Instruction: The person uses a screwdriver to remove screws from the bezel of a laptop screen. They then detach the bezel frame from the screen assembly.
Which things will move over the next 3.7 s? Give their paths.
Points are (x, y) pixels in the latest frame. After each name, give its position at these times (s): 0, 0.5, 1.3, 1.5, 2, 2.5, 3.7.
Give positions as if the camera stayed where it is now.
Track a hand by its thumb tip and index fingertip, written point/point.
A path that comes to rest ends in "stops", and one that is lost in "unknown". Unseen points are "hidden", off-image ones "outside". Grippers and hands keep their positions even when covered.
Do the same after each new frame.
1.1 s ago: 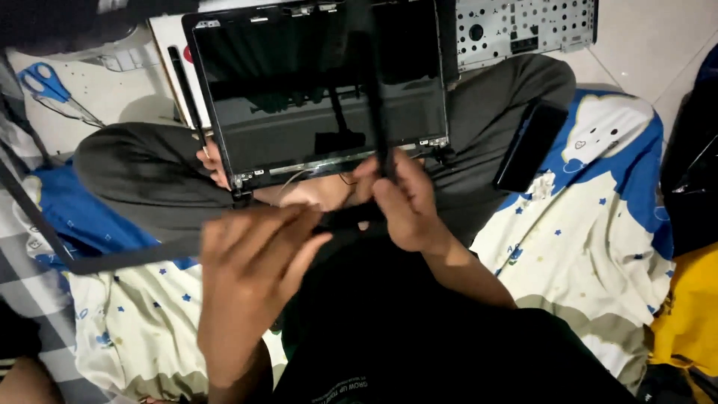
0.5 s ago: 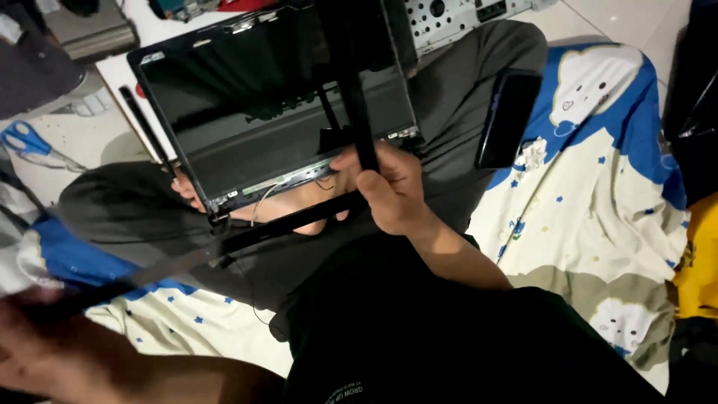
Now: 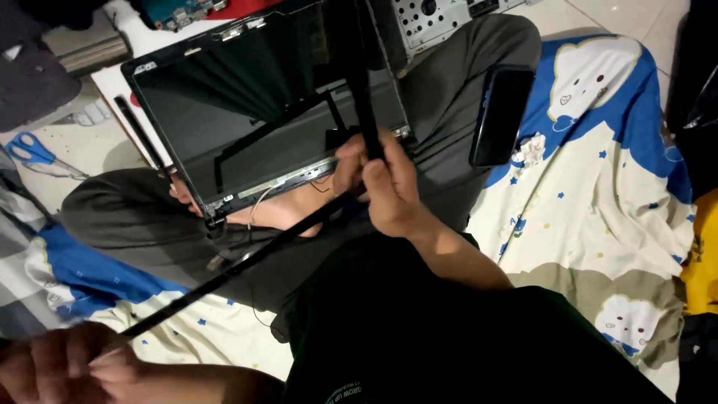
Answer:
black laptop screen bezel frame: (241, 266) (57, 269) (67, 338) (134, 352) (72, 278) (32, 229) outside
left hand: (4, 396)/outside outside outside outside outside outside outside
right hand: (371, 165)/(342, 151) (344, 179)/(330, 174) (279, 242)/(267, 231) (264, 253)/(248, 222) (339, 221)/(336, 209) (319, 213)/(314, 210) (450, 57)/(451, 45)

